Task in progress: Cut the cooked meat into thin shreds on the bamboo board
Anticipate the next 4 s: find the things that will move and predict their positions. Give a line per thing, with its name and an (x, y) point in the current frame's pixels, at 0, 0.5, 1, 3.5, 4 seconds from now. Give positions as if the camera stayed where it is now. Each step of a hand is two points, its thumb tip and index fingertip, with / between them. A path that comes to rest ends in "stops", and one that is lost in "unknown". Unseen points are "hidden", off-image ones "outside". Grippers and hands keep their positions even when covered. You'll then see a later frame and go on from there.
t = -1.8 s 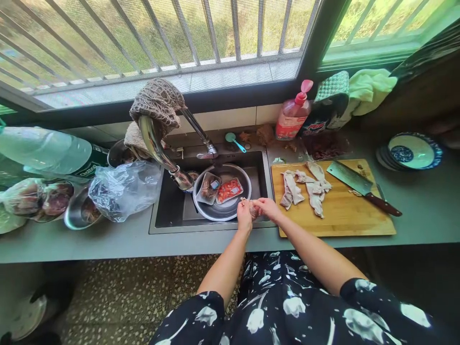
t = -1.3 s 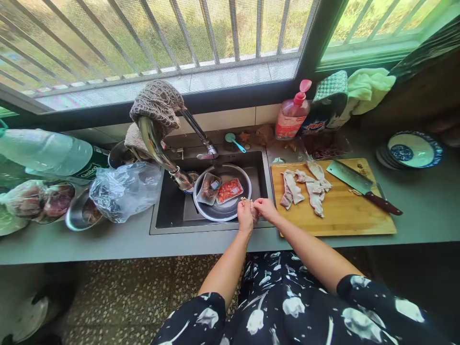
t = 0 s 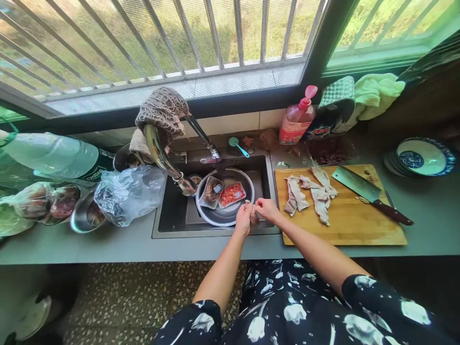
pinkish-brown piece of cooked meat: (254, 215) (251, 209) (240, 213) (224, 206) (307, 205)
left hand: (250, 204)/(250, 206) (254, 216)/(250, 215) (230, 202)/(231, 204) (221, 203)/(221, 200) (308, 203)/(307, 199)
right hand: (257, 207)/(257, 209) (253, 208)/(255, 206) (255, 210)/(258, 211) (283, 189)/(280, 187) (358, 197)/(359, 197)

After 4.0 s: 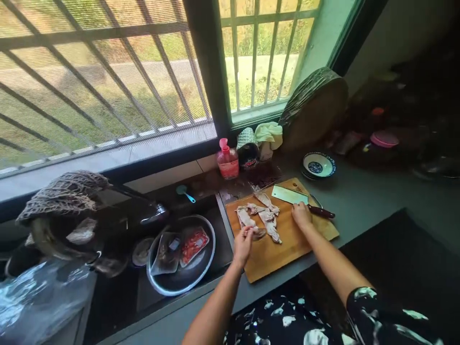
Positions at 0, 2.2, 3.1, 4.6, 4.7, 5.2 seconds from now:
cleaver with dark wooden handle: (298, 199) (297, 200) (326, 197) (296, 201) (300, 200) (295, 206)
pale strip of cooked meat: (264, 199) (264, 199) (302, 195) (295, 208) (297, 208) (294, 212)
left hand: (251, 232)/(251, 228) (199, 248)/(201, 246) (304, 197)/(301, 193) (302, 211)/(301, 206) stops
right hand: (293, 209)/(295, 208) (309, 212)/(307, 204) (335, 206)/(335, 209) (308, 204)/(308, 205) (312, 204)/(312, 204) (312, 207)/(312, 208)

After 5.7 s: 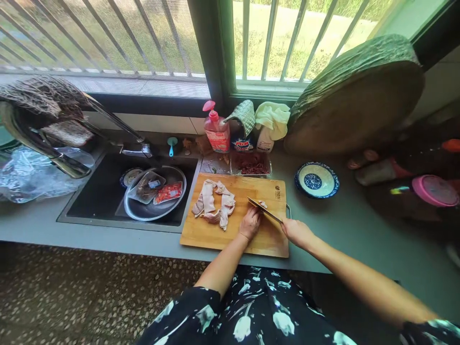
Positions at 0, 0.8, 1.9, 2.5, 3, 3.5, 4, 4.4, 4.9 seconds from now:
cleaver with dark wooden handle: (270, 213) (270, 214) (257, 203) (259, 213) (263, 211) (261, 205) (257, 212) (263, 219) (261, 212)
left hand: (260, 215)/(263, 212) (258, 218)/(263, 213) (258, 219)/(261, 213) (256, 221)/(260, 217) (257, 221)/(259, 215) (258, 222)/(261, 213) (255, 226)/(258, 217) stops
right hand: (279, 223)/(281, 224) (279, 225)/(281, 225) (266, 213)/(269, 212) (274, 225)/(272, 224) (276, 223)/(278, 224) (272, 216)/(274, 216) (269, 224)/(271, 223) (276, 229)/(276, 228) (274, 224)/(275, 223)

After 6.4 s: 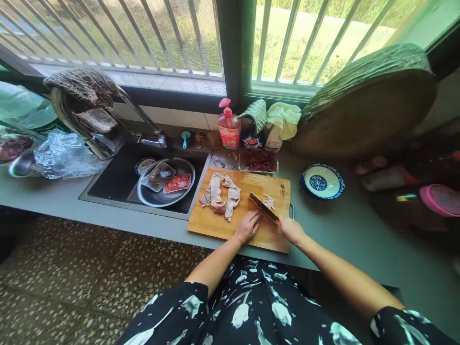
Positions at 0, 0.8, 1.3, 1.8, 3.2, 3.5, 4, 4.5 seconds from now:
cleaver with dark wooden handle: (267, 209) (269, 211) (256, 211) (269, 218) (259, 209) (266, 218) (264, 206) (254, 208)
right hand: (274, 220)/(277, 219) (275, 221)/(278, 220) (272, 223)/(272, 222) (279, 229)/(281, 229) (269, 222)/(271, 221) (275, 227)/(277, 228) (272, 220)/(275, 221) (268, 220)/(269, 220)

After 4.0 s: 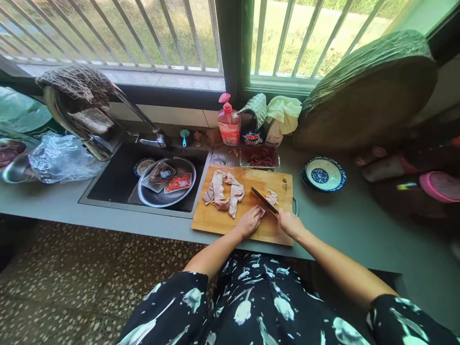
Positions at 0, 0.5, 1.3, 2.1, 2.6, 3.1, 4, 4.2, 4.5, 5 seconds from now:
cleaver with dark wooden handle: (268, 203) (259, 205) (258, 205) (259, 206) (262, 206) (263, 210) (263, 212) (267, 218) (259, 209) (265, 218)
right hand: (277, 216)/(280, 217) (272, 217)/(274, 217) (272, 218)/(273, 218) (270, 219)/(273, 218) (271, 217)/(274, 218) (272, 223)/(275, 224) (274, 224)/(276, 225) (276, 230)/(278, 230) (270, 221)/(272, 220) (274, 231)/(276, 229)

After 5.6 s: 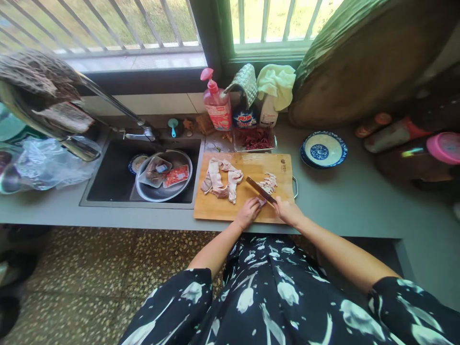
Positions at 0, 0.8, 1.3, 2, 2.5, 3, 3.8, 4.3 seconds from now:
cleaver with dark wooden handle: (264, 193) (264, 199) (255, 198) (255, 197) (259, 202) (264, 198) (273, 194) (274, 194)
pale strip of cooked meat: (261, 201) (260, 203) (256, 204) (254, 205) (256, 207) (257, 206) (244, 182) (255, 198)
left hand: (262, 209)/(263, 205) (262, 209)/(264, 205) (261, 210)/(263, 207) (260, 210)/(263, 208) (259, 210)/(262, 208) (260, 210)/(261, 209) (249, 183)/(248, 183) (247, 201)/(245, 200)

